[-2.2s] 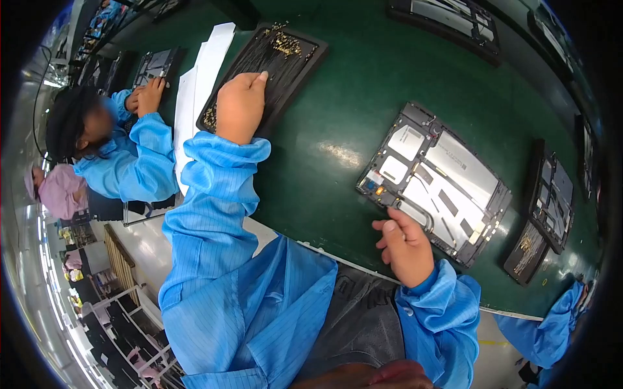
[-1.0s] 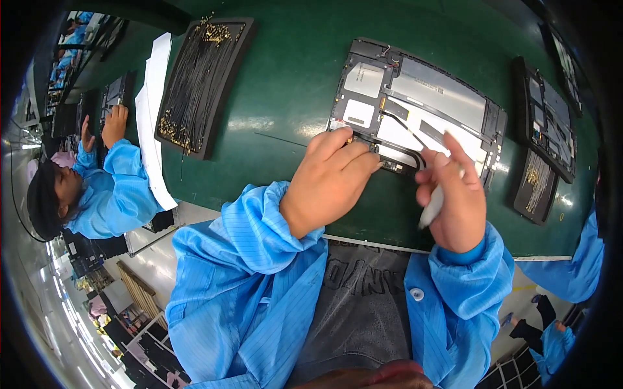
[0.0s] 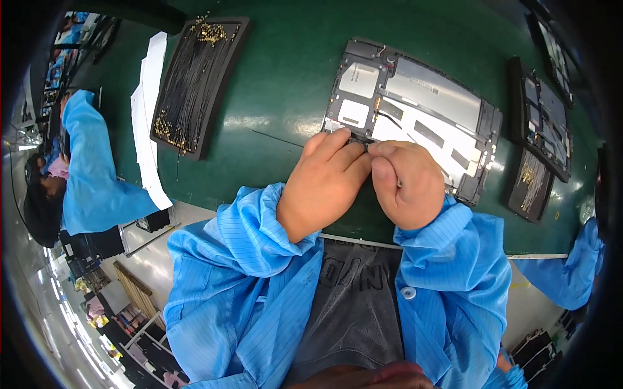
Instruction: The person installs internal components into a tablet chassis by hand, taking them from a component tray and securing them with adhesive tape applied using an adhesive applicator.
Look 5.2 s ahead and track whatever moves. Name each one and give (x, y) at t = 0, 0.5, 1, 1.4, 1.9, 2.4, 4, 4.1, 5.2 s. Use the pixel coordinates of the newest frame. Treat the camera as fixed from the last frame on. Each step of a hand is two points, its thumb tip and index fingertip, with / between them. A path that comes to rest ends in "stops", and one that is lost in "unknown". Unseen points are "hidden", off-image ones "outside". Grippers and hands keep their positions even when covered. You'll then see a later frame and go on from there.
open tablet chassis on black foam carrier: (414, 117) (414, 117) (414, 117) (414, 117) (414, 117) (414, 117) (414, 117) (414, 117) (401, 115)
white pen-shaped applicator tool: (423, 159) (435, 154) (397, 127) (377, 128) hidden hidden (477, 201) (477, 198) (481, 209)
thin black cable with gold connectors: (292, 142) (329, 145) (350, 169) (349, 164) (353, 106) (353, 106) (353, 106) (353, 106) hidden
left hand: (361, 172)/(368, 157) (319, 142)/(323, 140) (350, 197)/(353, 191) (351, 183)/(352, 177) (324, 153)/(338, 163) (327, 153)/(341, 161) (419, 190)/(430, 181) (420, 190)/(430, 181) (359, 44)/(337, 21)
right hand: (374, 161)/(379, 155) (471, 127)/(454, 115) (387, 124)/(382, 111) (372, 132)/(368, 117) (494, 139)/(490, 136) (525, 182)/(528, 182) (516, 186)/(503, 168) (515, 189)/(503, 170) (509, 182)/(501, 167)

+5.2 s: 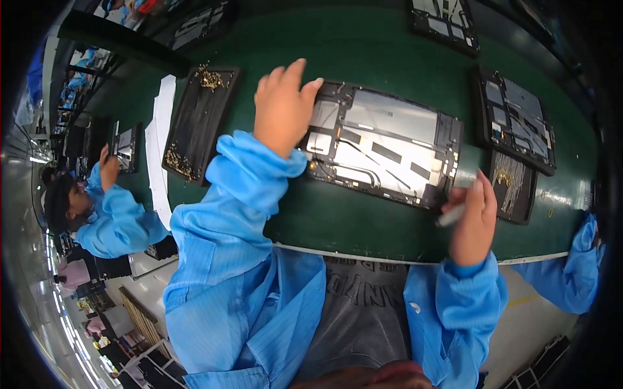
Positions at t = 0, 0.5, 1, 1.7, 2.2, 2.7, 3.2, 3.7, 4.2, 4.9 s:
open tablet chassis on black foam carrier: (378, 144) (368, 159) (271, 19) (271, 19) (271, 19) (271, 19) (271, 19) (271, 19) (271, 19) hidden
open tablet chassis on black foam carrier: (443, 19) (443, 19) (443, 19) (391, 15) (370, 170) (374, 132) stops
white pen-shaped applicator tool: (451, 216) (441, 142) (424, 83) (407, 83) (399, 155) (382, 230) (388, 202) (392, 225) (396, 251) (387, 260)
thin black cable with gold connectors: hidden hidden hidden hidden hidden hidden hidden hidden (347, 208) (282, 213)
left hand: (321, 87)/(304, 69) (297, 113)/(296, 129) (339, 41)/(335, 56) (332, 76)/(345, 95) (310, 137)/(314, 123) (215, 115)/(214, 120) (200, 105)/(205, 108) (283, 204)/(282, 190) (305, 217)/(307, 207) (344, 240)/(354, 227)
right hand: (473, 185)/(468, 174) (456, 155)/(455, 150) (434, 40)/(432, 50) (419, 44)/(406, 59) (325, 258)/(323, 250) (352, 208)/(349, 211) (357, 174)/(360, 183) (358, 188)/(358, 180) (377, 217)/(368, 214) (366, 230)/(362, 239)

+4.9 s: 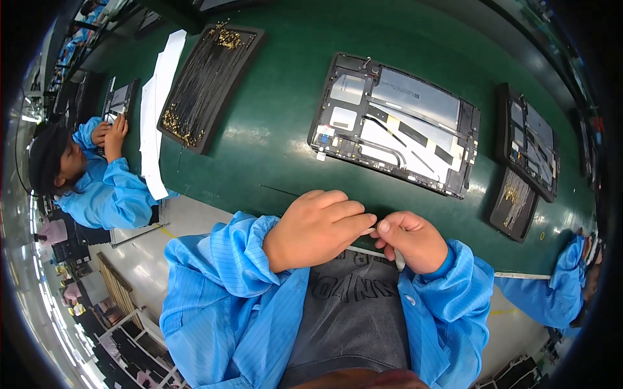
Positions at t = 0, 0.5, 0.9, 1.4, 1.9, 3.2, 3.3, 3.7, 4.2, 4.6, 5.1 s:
white pen-shaped applicator tool: (398, 258) (422, 189) (402, 161) (400, 161) (391, 161) hidden hidden hidden hidden hidden (454, 207)
thin black cable with gold connectors: (290, 194) (285, 153) (285, 153) (284, 149) (286, 149) hidden hidden (381, 97) stops
thin gray cable with gold connectors: hidden hidden hidden hidden hidden hidden hidden hidden (528, 209) (433, 259) (340, 163)
left hand: (357, 232)/(371, 219) (358, 168)/(362, 158) (357, 172)/(364, 160) (357, 173)/(362, 162) (356, 175)/(363, 162) (354, 169)/(358, 175) (344, 164)/(348, 172) (318, 146)/(336, 163) (323, 152)/(338, 164) (405, 247)/(427, 234) (409, 188)/(419, 181)
right hand: (382, 224)/(373, 232) (437, 147)/(430, 133) (436, 158)/(430, 129) (435, 158)/(427, 134) (412, 151)/(407, 135) (362, 129)/(365, 117) (354, 128)/(358, 121) (527, 214)/(525, 213) (530, 223)/(533, 219) (449, 253)/(461, 224) (476, 173)/(476, 162)

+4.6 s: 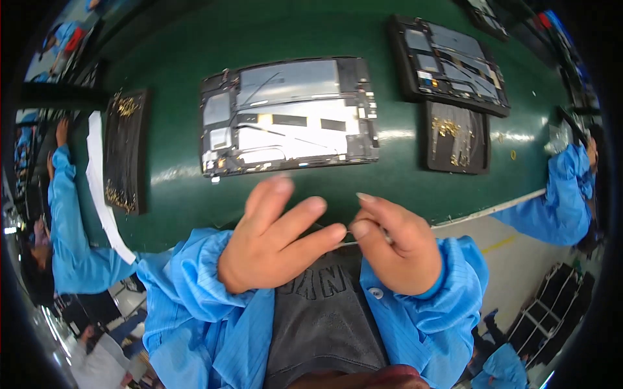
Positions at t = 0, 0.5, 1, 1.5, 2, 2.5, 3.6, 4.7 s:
open tablet chassis on black foam carrier: (288, 117) (288, 117) (288, 117) (288, 117) (288, 111) (263, 39) (180, 15) (180, 15)
open tablet chassis on black foam carrier: (451, 64) (451, 64) (451, 64) (451, 64) (451, 64) (451, 64) (407, 36) (257, 110)
white pen-shaped applicator tool: hidden (371, 173) (354, 156) (322, 156) (419, 152) (327, 74) hidden hidden
thin gray cable with gold connectors: (346, 243) (234, 180) (237, 182) hidden hidden hidden hidden hidden
left hand: (316, 238)/(326, 220) (311, 173)/(315, 164) (316, 174)/(320, 163) (308, 172)/(312, 162) (208, 138)/(204, 132) (185, 127)/(170, 121) (355, 54)/(351, 32) (111, 155)/(114, 157)
right hand: (367, 230)/(366, 195) (375, 128)/(383, 114) (382, 141)/(386, 116) (339, 144)/(338, 134) (414, 112)/(413, 104) (294, 23)/(296, 44) (502, 89)/(490, 92) (262, 167)/(269, 159)

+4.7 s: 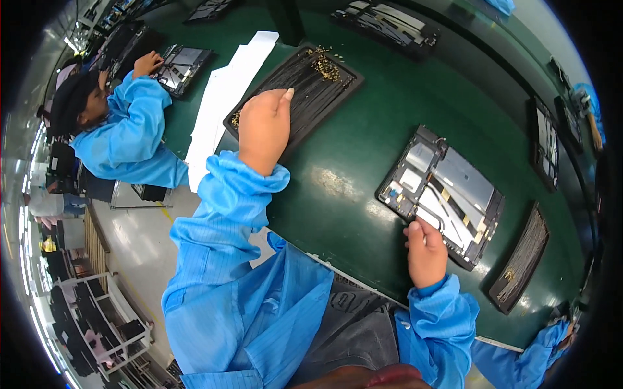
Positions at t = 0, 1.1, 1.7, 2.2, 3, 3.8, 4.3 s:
white pen-shaped applicator tool: hidden (408, 283) (448, 226) (443, 222) (444, 208) hidden hidden
thin black cable with gold connectors: hidden (342, 216) (352, 196) (351, 194) (344, 188) hidden hidden
left hand: (292, 94)/(286, 96) (386, 248)/(398, 237) (407, 221)/(415, 214) (406, 222)/(413, 214) (384, 199)/(382, 205) (389, 227)/(388, 212) (391, 215)/(390, 210)
right hand: (413, 228)/(413, 222) (413, 246)/(396, 243) (475, 222)/(472, 207) (465, 220)/(464, 207) (475, 189)/(460, 182) (417, 187)/(416, 178) (529, 247)/(528, 246)

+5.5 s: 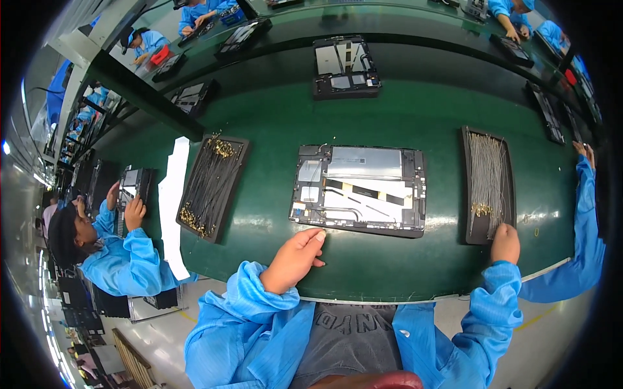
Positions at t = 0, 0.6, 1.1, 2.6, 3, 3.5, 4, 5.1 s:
open tablet chassis on black foam carrier: (358, 190) (358, 190) (358, 190) (358, 190) (358, 190) (361, 188) (379, 178) (362, 157)
open tablet chassis on black foam carrier: (345, 66) (345, 66) (345, 66) (345, 66) (345, 66) (345, 66) (345, 66) (239, 58)
white pen-shaped applicator tool: hidden hidden hidden (407, 221) (406, 219) (413, 217) (428, 243) (412, 216)
thin gray cable with gold connectors: hidden (504, 211) (524, 211) (383, 225) (383, 224) hidden hidden hidden
left hand: (323, 237)/(327, 233) (335, 243)/(334, 237) (351, 257)/(349, 248) (373, 232)/(376, 224) (373, 232)/(376, 223) (325, 195)/(321, 183) (273, 112)/(279, 125) (234, 88)/(237, 89)
right hand: (505, 222)/(505, 225) (509, 225)/(508, 227) (533, 227)/(527, 223) (437, 208)/(423, 200) (434, 206)/(419, 199) (419, 187)/(416, 190) (430, 204)/(421, 219) (416, 174)/(408, 187)

